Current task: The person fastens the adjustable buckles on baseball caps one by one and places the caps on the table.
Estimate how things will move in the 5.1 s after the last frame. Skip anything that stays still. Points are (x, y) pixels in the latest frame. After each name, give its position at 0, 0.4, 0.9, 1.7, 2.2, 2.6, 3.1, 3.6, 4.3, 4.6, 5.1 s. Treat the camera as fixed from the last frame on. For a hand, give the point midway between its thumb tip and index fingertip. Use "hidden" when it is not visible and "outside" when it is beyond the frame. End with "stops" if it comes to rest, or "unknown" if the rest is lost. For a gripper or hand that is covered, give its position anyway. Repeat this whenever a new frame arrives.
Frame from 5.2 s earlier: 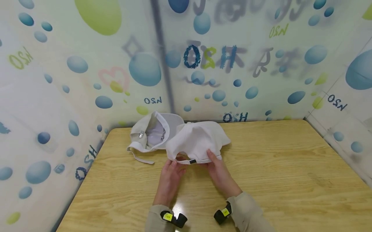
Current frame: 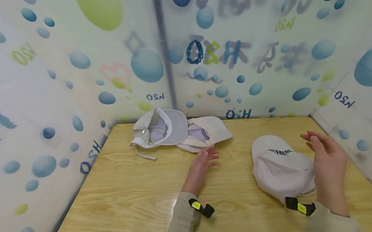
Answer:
pale pink COLORADO baseball cap: (204, 133) (204, 133) (204, 133) (204, 133) (204, 139) (204, 140) (205, 140) (204, 140) (203, 141) (200, 145) (201, 147)
left hand: (207, 150) (191, 148) (182, 145) (201, 154) (200, 157) (199, 155) (198, 153) (198, 151) (181, 143) (175, 144) (174, 142)
right hand: (307, 134) (264, 125) (240, 133) (218, 149) (211, 151) (211, 150) (212, 150) (211, 149) (218, 140) stops

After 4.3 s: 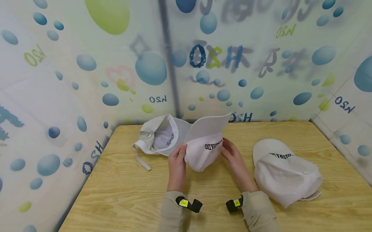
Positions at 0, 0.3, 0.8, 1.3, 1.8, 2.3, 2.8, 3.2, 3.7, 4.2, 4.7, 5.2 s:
pale pink COLORADO baseball cap: (205, 143) (202, 147) (203, 149) (205, 150) (207, 152) (208, 153) (207, 152) (207, 152) (204, 152) (204, 153) (203, 153) (203, 147)
left hand: (183, 144) (177, 145) (176, 143) (179, 145) (182, 145) (191, 148) (188, 147) (182, 146) (180, 145) (179, 145) (181, 146) (198, 157)
right hand: (220, 142) (223, 143) (220, 144) (221, 147) (222, 148) (223, 148) (225, 144) (229, 142) (218, 151) (215, 164) (212, 168) (215, 160)

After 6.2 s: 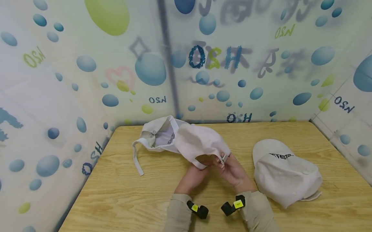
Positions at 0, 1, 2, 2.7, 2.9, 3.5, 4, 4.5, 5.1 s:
pale pink COLORADO baseball cap: (201, 142) (203, 138) (203, 135) (199, 134) stops
left hand: (210, 165) (210, 171) (200, 164) (198, 158) (198, 159) (197, 160) (196, 157) (196, 154) (199, 153)
right hand: (218, 154) (219, 151) (219, 150) (214, 152) (213, 150) (212, 151) (210, 151) (210, 150) (208, 149)

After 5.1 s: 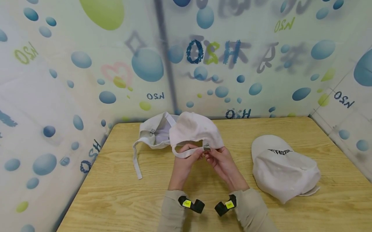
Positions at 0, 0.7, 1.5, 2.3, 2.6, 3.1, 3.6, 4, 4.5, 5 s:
pale pink COLORADO baseball cap: (195, 131) (195, 135) (193, 136) (194, 136) (195, 136) (194, 136) stops
left hand: (198, 150) (195, 156) (192, 158) (195, 157) (190, 160) stops
right hand: (206, 146) (206, 149) (204, 151) (205, 151) (206, 151) (205, 151) (204, 151) (204, 151) (203, 153) (202, 154)

